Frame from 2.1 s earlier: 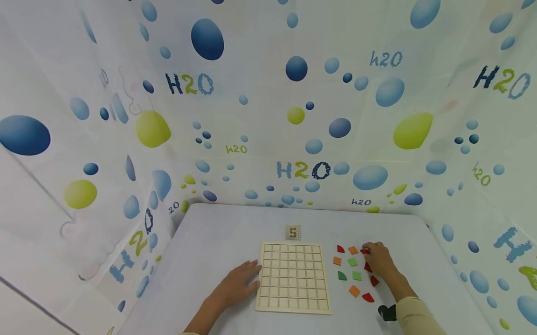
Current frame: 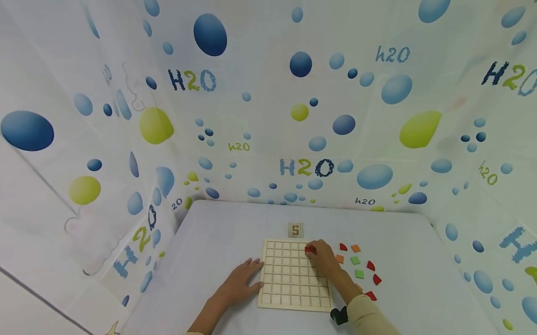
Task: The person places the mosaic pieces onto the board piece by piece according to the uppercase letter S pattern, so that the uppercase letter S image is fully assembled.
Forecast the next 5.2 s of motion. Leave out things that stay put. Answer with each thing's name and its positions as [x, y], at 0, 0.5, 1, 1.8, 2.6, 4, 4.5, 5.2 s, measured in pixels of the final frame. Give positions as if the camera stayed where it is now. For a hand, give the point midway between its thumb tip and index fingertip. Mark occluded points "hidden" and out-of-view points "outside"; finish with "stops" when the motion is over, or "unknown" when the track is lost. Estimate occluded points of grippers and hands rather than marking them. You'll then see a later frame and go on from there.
orange square mosaic piece: [356, 248] [356, 248] [356, 248] [356, 248] [354, 247] [319, 245] [296, 251] [294, 253]
right hand: [300, 250] [295, 255] [296, 255] [349, 249] [347, 246] [311, 244] [287, 250] [287, 257]

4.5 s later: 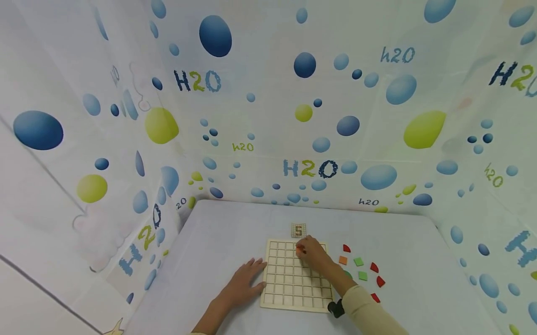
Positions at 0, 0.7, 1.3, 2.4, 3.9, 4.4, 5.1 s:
red quarter-circle mosaic piece: [347, 248] [347, 248] [347, 248] [344, 247] [308, 245] [291, 249] [290, 253]
right hand: [290, 250] [289, 257] [291, 255] [337, 247] [299, 246] [284, 250] [281, 255]

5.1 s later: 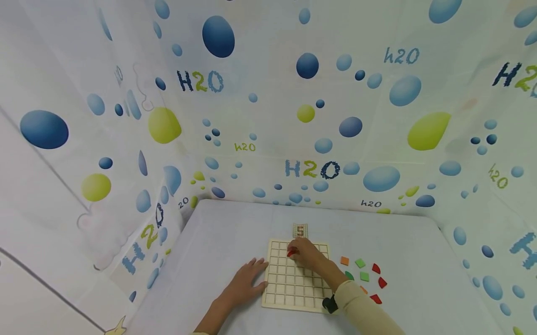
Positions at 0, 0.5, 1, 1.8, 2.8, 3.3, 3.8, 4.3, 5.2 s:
light green square mosaic piece: [361, 263] [361, 263] [361, 263] [361, 263] [359, 261] [355, 254] [320, 251] [295, 257] [291, 261]
right hand: [282, 255] [283, 256] [287, 255] [350, 254] [351, 262] [346, 254] [311, 252] [286, 260] [283, 265]

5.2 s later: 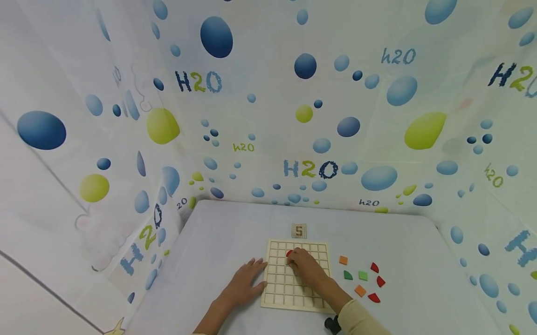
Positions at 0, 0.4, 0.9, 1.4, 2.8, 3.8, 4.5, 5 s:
right hand: [282, 265] [285, 264] [308, 256] [350, 270] [338, 275] [334, 281] stops

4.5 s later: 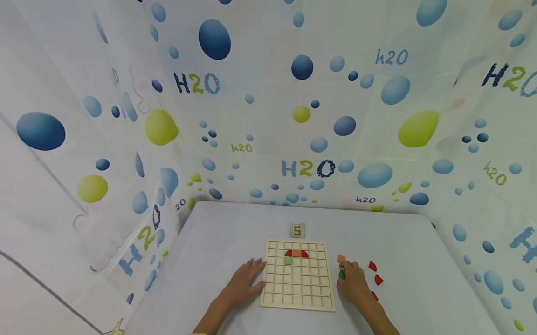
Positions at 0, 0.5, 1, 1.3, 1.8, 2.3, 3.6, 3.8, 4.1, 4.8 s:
dark green quarter-circle mosaic piece: [342, 274] [343, 275] [341, 273] [328, 267] [295, 264] [288, 269] stops
right hand: [333, 274] [334, 275] [332, 273] [319, 267] [287, 268] [278, 275] [280, 271] [282, 270] [281, 271] [317, 257]

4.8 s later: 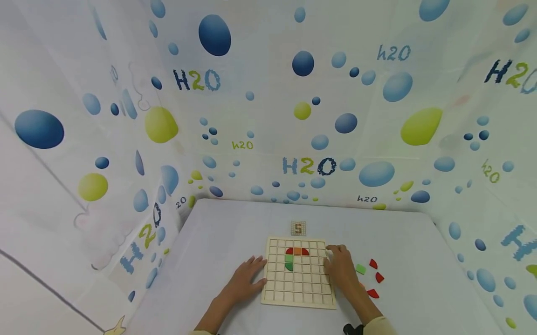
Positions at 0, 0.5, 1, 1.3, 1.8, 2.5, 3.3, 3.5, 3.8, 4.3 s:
orange square mosaic piece: [342, 256] [341, 256] [340, 256] [339, 256] [319, 254] [297, 266] stops
right hand: [318, 254] [332, 256] [331, 256] [330, 256] [311, 253] [289, 271] [289, 268] [290, 268] [304, 261] [358, 258]

